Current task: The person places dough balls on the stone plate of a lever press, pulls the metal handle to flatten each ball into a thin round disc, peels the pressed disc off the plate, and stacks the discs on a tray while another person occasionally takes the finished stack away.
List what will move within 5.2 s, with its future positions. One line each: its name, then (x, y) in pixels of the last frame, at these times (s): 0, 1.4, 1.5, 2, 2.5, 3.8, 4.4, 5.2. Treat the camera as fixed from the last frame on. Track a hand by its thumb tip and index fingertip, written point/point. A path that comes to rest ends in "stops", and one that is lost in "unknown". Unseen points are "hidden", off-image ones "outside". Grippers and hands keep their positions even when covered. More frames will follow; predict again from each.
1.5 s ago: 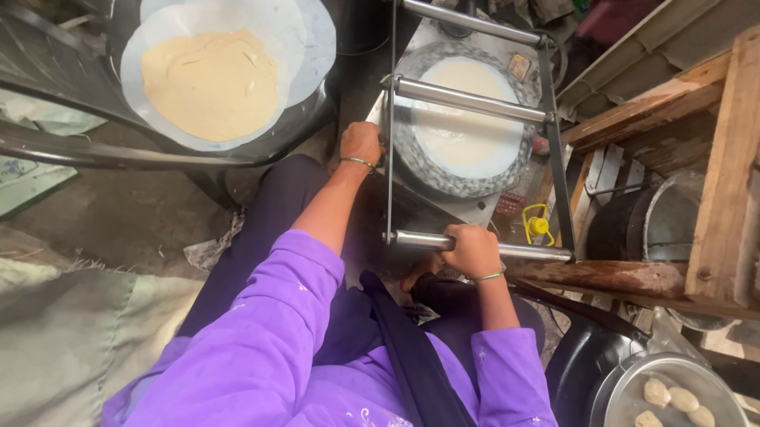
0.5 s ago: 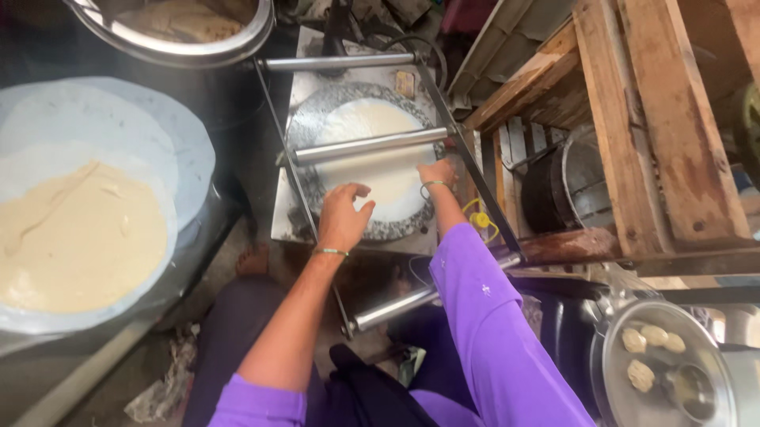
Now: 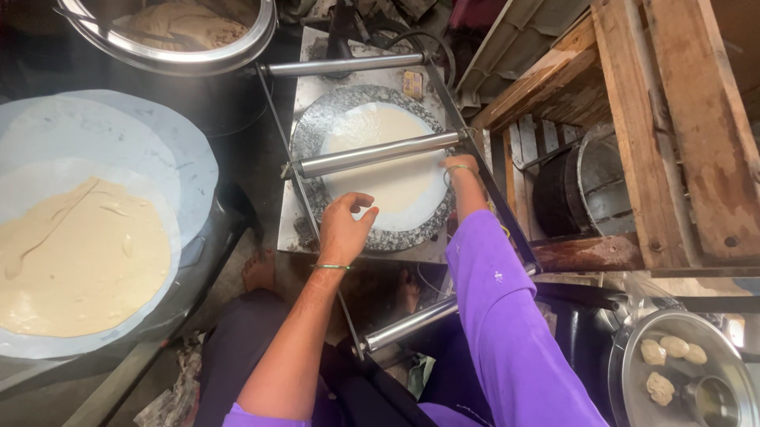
round translucent plastic sheet: (382, 166) (369, 217) (371, 217) (378, 221) (378, 227) (381, 231) (382, 229) (378, 225)
round translucent plastic sheet: (385, 170) (375, 209) (374, 210) (367, 217) (367, 225) (378, 233) (381, 232) (390, 232)
flattened dough disc: (382, 164) (367, 214) (368, 214) (371, 217) (371, 223) (373, 225) (375, 223) (381, 221)
left hand: (376, 211)/(370, 202) (408, 229)/(406, 231) (401, 225)/(396, 233) (394, 231)/(390, 230) (391, 235)/(395, 238) (393, 233)/(391, 232) (395, 234)/(393, 232) (389, 230)/(394, 231)
right hand: (437, 161)/(450, 161) (415, 219)/(412, 218) (413, 220)/(409, 220) (405, 236)/(403, 227) (418, 225)/(406, 228) (417, 229)/(414, 231) (418, 229)/(417, 233) (424, 236)/(425, 230)

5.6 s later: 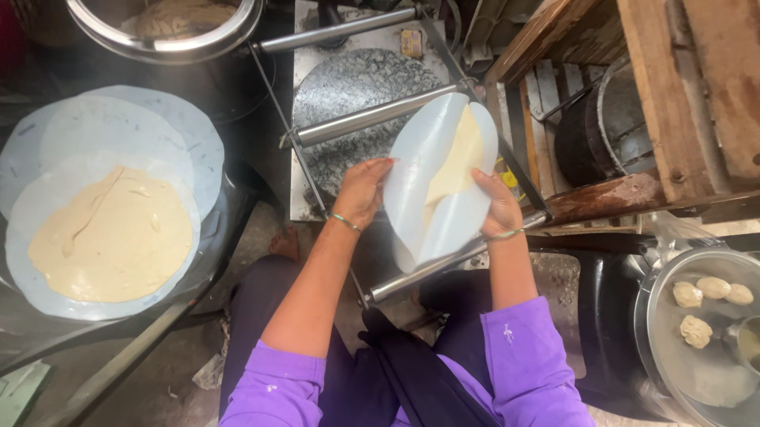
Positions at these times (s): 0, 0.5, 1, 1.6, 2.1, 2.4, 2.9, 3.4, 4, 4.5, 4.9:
round translucent plastic sheet: (418, 172) (462, 160) (442, 113) (379, 149) (393, 189) (390, 152) (395, 139) (397, 145) (394, 162) (415, 194) (420, 177)
round translucent plastic sheet: (457, 196) (581, 164) outside outside (112, 155) (122, 195) stops
flattened dough disc: (452, 166) (556, 134) outside outside (87, 138) (109, 175) stops
left hand: (389, 163)/(398, 163) (391, 161)/(400, 163) (352, 132)/(359, 134) (335, 125)/(342, 132) (354, 126)/(358, 130) (362, 132)/(364, 135) (370, 114)/(377, 111) (354, 127)/(361, 117) (321, 164)/(320, 163) (354, 197)/(339, 170) (360, 169)/(342, 153)
right hand: (477, 171)/(464, 159) (600, 116)/(582, 98) outside outside (252, 81)/(257, 83) (347, 84)/(348, 76) (457, 169)/(446, 180) (446, 177)/(425, 191) (459, 191)/(459, 182) (476, 211)/(476, 202) (480, 205)/(474, 194)

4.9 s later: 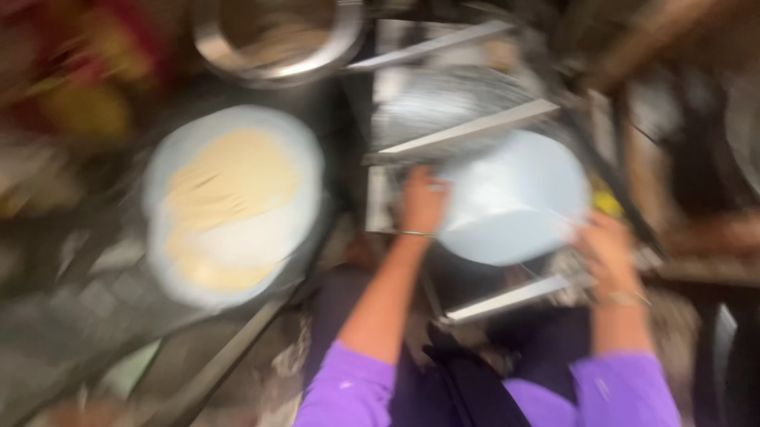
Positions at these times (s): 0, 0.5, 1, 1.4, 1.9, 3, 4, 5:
round translucent plastic sheet: (511, 197) (481, 149) (462, 145) stops
left hand: (446, 185)/(430, 168) (442, 166)/(426, 154) (416, 165)/(403, 155) (408, 175)/(405, 166) (407, 167)/(404, 155) (424, 168)/(419, 160) (432, 169)/(431, 165) (414, 182)/(415, 180)
right hand: (576, 230)/(570, 218) (536, 193)/(531, 180) (502, 186)/(497, 184) (569, 219)/(572, 215) outside (582, 188)/(570, 182) (428, 203)/(430, 187) outside

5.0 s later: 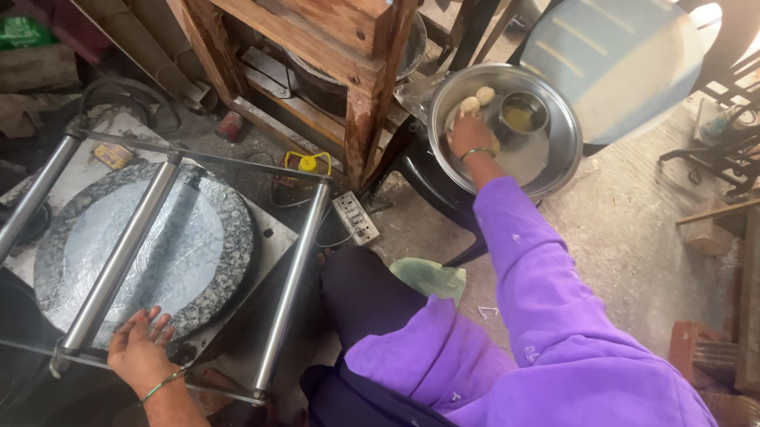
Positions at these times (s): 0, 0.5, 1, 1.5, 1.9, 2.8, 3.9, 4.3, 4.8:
small dough ball: (457, 122) (465, 109) (184, 224) (152, 242) (127, 238) stops
left hand: (139, 316)/(141, 312) (137, 310)/(137, 308) (117, 301)/(117, 294) (105, 307)/(108, 300) (121, 299)/(125, 292) (131, 283)/(136, 278) (110, 269)/(114, 266) (71, 313)/(70, 306) (92, 313)/(102, 308)
right hand: (449, 131)/(460, 112) (477, 90)/(459, 95) (181, 246)/(184, 219) (153, 279)/(140, 235) (142, 272)/(132, 223) (155, 276)/(141, 237) (164, 265)/(148, 248) (5, 357)/(17, 335) outside

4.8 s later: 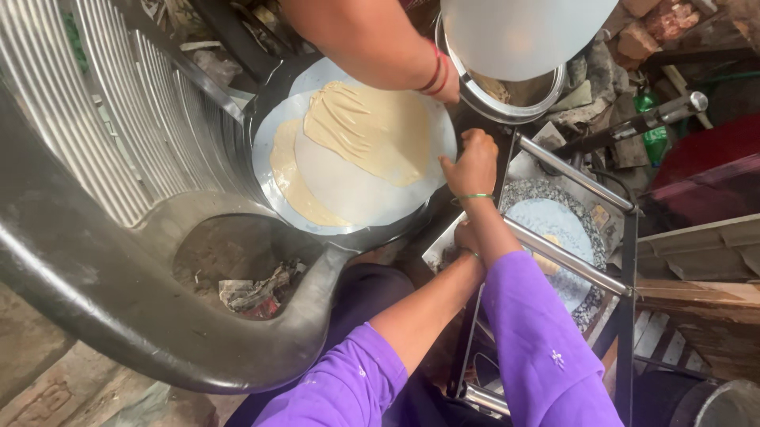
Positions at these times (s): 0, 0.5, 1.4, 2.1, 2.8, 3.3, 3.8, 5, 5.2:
round translucent plastic sheet: (370, 152) (368, 151) (577, 230) (733, 348) (659, 330) (633, 312) (569, 315) (599, 380) (596, 393)
flattened dough disc: (370, 128) (367, 130) (555, 189) (699, 323) (647, 285) (627, 278) (618, 297) outside outside
left hand: (497, 230)/(495, 232) (484, 219)/(484, 223) (508, 215)/(524, 215) (540, 251)/(565, 245) (546, 251)/(543, 243) (582, 260)/(582, 260) (646, 339)/(622, 326) outside outside
right hand: (443, 159)/(468, 138) (431, 168)/(444, 164) (670, 192)/(692, 191) outside outside (734, 306)/(745, 306) (682, 314)/(693, 312) (618, 423)/(611, 419) (617, 420)/(611, 416)

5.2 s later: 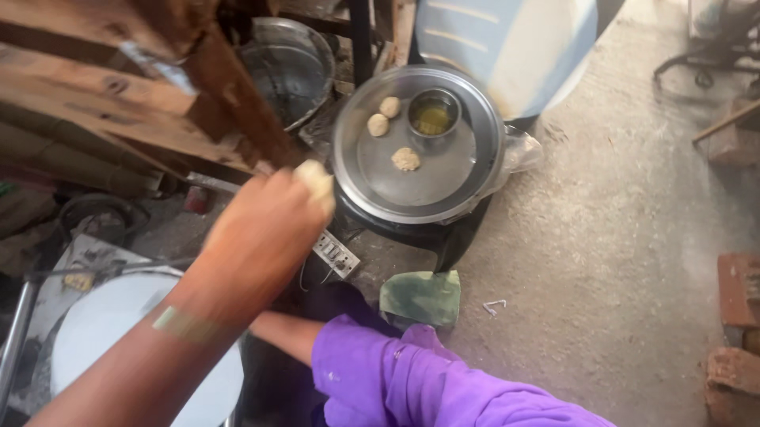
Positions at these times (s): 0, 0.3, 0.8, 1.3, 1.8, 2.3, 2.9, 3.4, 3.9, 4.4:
round translucent plastic sheet: (145, 356) (125, 348) (129, 360) (132, 342) (102, 376) (186, 350) (140, 361) (111, 367) stops
flattened dough disc: (315, 184) (383, 148) (376, 170) stops
left hand: (303, 228)/(310, 220) (373, 163)/(375, 160) (379, 166)/(377, 159) (312, 182)/(301, 181) outside (141, 426)/(145, 417) outside (115, 419)/(124, 418) (131, 409)/(143, 404) (136, 412)/(142, 403)
right hand: (187, 286)/(193, 283) (180, 290)/(186, 283) (174, 290)/(180, 280) (192, 274)/(190, 263) (180, 289)/(167, 274) (205, 294)/(206, 290) (164, 316)/(148, 317) (141, 307)/(145, 295) (125, 384)/(101, 351) (111, 407)/(74, 376)

